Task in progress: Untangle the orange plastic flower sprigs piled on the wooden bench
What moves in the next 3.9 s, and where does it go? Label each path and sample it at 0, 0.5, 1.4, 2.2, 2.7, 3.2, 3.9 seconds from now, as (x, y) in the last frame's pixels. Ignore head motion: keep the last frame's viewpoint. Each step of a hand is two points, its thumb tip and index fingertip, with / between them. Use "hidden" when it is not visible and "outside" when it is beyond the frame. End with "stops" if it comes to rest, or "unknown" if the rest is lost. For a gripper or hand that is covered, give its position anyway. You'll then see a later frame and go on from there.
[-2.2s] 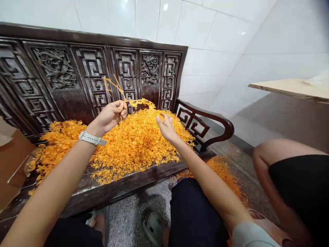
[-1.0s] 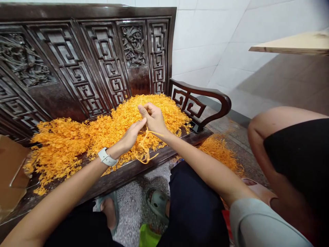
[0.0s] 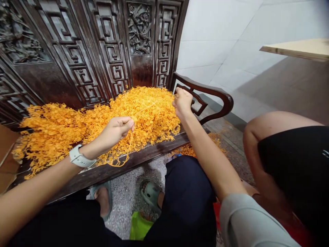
orange plastic flower sprig: (132, 132) (128, 115) (138, 138) (102, 102) (90, 84) (96, 86) (83, 94)
left hand: (139, 120)/(134, 130) (125, 106)/(127, 114) (135, 121)/(123, 129) (109, 110)/(111, 114) (97, 108)/(101, 110) (91, 94)/(80, 102) (82, 98)/(79, 103)
right hand: (172, 87)/(177, 98) (137, 92)/(135, 102) (155, 92)/(159, 89) (130, 97)/(136, 106) (158, 79)/(149, 87) unknown

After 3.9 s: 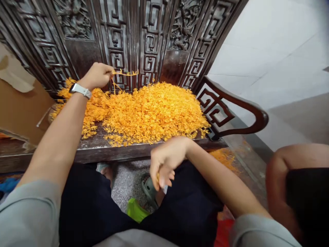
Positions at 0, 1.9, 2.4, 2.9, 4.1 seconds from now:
left hand: (117, 78)/(113, 83) (105, 118)/(102, 116) (95, 114)/(92, 106) (101, 115)/(97, 110) (113, 106)/(106, 92)
right hand: (161, 179)/(162, 183) (174, 168)/(172, 168) (120, 132)/(120, 133) (103, 96)/(104, 98) (121, 89)/(126, 92)

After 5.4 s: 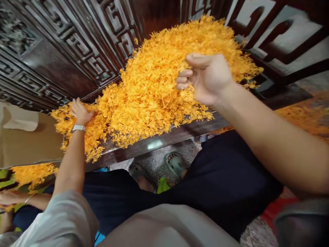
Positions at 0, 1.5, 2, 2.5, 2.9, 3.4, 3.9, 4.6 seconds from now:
orange plastic flower sprig: hidden hidden (116, 131) (121, 141) (115, 136) (105, 129) (103, 127) (111, 130)
right hand: (188, 58)/(198, 68) (171, 54)/(173, 48) (118, 118)/(129, 118) (113, 129)/(124, 131) (115, 123)/(129, 124) (91, 149)/(110, 149) (114, 89)/(127, 97) (108, 117)/(118, 117)

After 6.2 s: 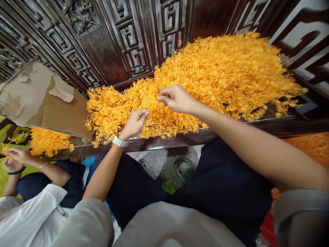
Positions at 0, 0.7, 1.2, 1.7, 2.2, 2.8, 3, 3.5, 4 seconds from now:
orange plastic flower sprig: (151, 107) (157, 121) (158, 122) (156, 117) (171, 91) (156, 97) (157, 92) (162, 109) (157, 105)
left hand: (151, 112)/(148, 121) (145, 117)/(147, 117) (143, 122)/(146, 125) (141, 118)/(145, 117) (153, 98)/(155, 101) (147, 95)/(146, 99) (147, 96)/(147, 100) (153, 109)/(153, 116) (152, 95)/(154, 105)
right hand: (154, 103)/(160, 107) (153, 110)/(151, 104) (179, 61)/(175, 67) (151, 107)/(158, 110) (189, 55)/(198, 55) (178, 67)/(178, 61) (164, 83)/(170, 82) (232, 25)/(229, 44) (164, 78)/(167, 90)

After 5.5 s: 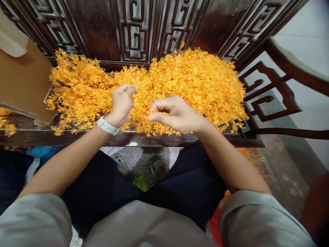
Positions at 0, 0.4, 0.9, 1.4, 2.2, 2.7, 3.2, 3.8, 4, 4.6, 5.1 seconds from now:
orange plastic flower sprig: (140, 102) (138, 101) (135, 110) (146, 112) (156, 93) (162, 90) (157, 95) (146, 52) (168, 39) (183, 62) (156, 73)
left hand: (137, 81)/(131, 93) (148, 88)/(140, 96) (146, 87)/(139, 89) (149, 102)/(146, 101) (153, 92)/(153, 86) (159, 80)/(157, 87) (152, 83)/(146, 94) (153, 59)/(152, 66) (174, 52)/(172, 58) (199, 58)/(188, 57) (166, 55)/(162, 56)
right hand: (146, 118)/(156, 119) (167, 84)/(166, 91) outside/(271, 68) (162, 102)/(165, 106) (178, 78)/(180, 87) (171, 75)/(166, 88) (200, 74)/(196, 83) (227, 61)/(220, 61) (218, 62)/(211, 63) (210, 60)/(206, 66) (170, 100)/(158, 104)

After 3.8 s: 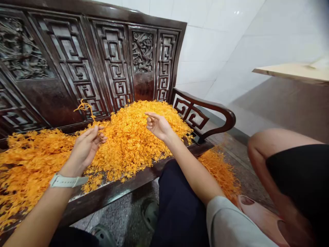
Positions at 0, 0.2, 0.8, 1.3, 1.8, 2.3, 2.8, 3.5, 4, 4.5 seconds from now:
orange plastic flower sprig: (95, 123) (106, 116) (120, 124) (105, 134) (87, 131) (98, 128) (81, 130) (115, 139) (115, 140) (112, 143)
left hand: (101, 127)/(104, 128) (112, 121)/(115, 122) (126, 122)/(122, 121) (110, 121)/(107, 123) (92, 122)/(89, 124) (122, 131)/(117, 125) (105, 125)/(100, 127) (121, 132)/(117, 135) (134, 139)/(128, 151) (119, 144)/(113, 154)
right hand: (148, 114)/(145, 114) (140, 119)/(138, 118) (133, 121)/(136, 121) (120, 149)/(112, 155) (143, 116)/(133, 117) (120, 143)/(124, 131) (111, 221)/(107, 230) (125, 129)/(126, 132) (127, 125)/(134, 134) (140, 118)/(143, 123)

